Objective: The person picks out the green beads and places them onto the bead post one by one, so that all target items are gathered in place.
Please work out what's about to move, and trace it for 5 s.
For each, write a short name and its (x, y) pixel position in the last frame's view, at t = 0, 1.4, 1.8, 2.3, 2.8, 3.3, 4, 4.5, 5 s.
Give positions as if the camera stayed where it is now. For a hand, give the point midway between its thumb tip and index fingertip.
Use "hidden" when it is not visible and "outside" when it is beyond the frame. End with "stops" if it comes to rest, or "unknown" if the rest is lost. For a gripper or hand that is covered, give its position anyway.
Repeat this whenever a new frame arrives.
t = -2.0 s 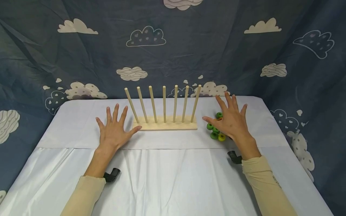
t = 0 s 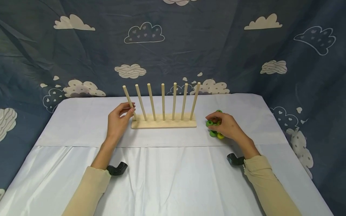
green wooden bead: (209, 124) (210, 113) (210, 109) (210, 104) (208, 99) (207, 95) (207, 86) (205, 82) (198, 80)
right hand: (214, 123) (217, 111) (216, 105) (216, 101) (215, 97) (213, 95) (214, 87) (212, 82) (207, 81)

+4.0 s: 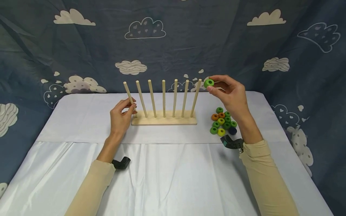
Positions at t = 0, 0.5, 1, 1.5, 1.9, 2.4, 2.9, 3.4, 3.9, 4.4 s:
green wooden bead: (209, 83) (207, 79) (199, 77) (193, 78) (191, 79) (189, 80) (187, 83) (187, 86) (182, 116) (182, 116)
right hand: (215, 84) (214, 80) (208, 78) (202, 79) (200, 79) (198, 81) (195, 83) (196, 85) (197, 87) (206, 92)

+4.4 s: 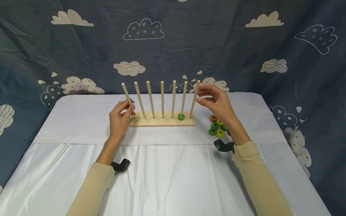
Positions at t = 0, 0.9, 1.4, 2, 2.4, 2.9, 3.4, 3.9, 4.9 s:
green wooden bead: (212, 131) (212, 131) (212, 131) (212, 131) (212, 131) (212, 131) (212, 131) (212, 131) (211, 116)
right hand: (205, 93) (212, 104) (213, 110) (215, 116) (217, 121) (217, 128) (218, 129) (218, 129) (217, 113)

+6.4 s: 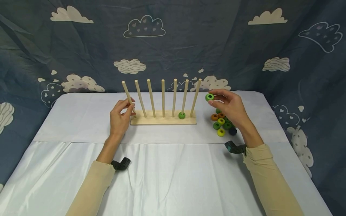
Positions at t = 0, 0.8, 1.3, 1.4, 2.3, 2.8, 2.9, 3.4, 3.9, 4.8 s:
green wooden bead: (210, 97) (210, 89) (210, 85) (208, 83) (202, 78) (196, 78) (195, 78) (191, 79) (188, 81) (183, 112)
right hand: (216, 97) (217, 89) (217, 84) (216, 82) (210, 77) (205, 78) (204, 78) (199, 79) (196, 81) (197, 88)

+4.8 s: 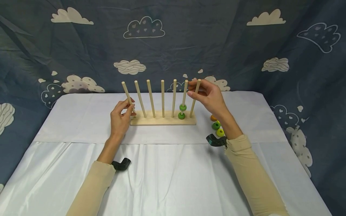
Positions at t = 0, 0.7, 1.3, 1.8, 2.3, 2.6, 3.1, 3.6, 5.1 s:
right hand: (196, 89) (205, 92) (210, 98) (213, 101) (218, 107) (220, 111) (221, 115) (223, 119) (222, 123)

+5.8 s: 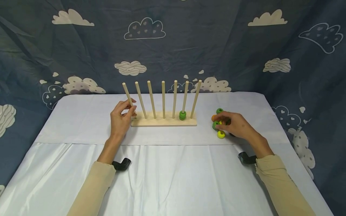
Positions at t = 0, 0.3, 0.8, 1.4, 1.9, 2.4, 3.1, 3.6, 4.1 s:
green wooden bead: (216, 125) (215, 121) (218, 115) (217, 111) (217, 107) (218, 101) (217, 94) (215, 90) (213, 87)
right hand: (221, 123) (222, 117) (223, 113) (222, 110) (223, 107) (224, 102) (225, 95) (223, 89) (221, 87)

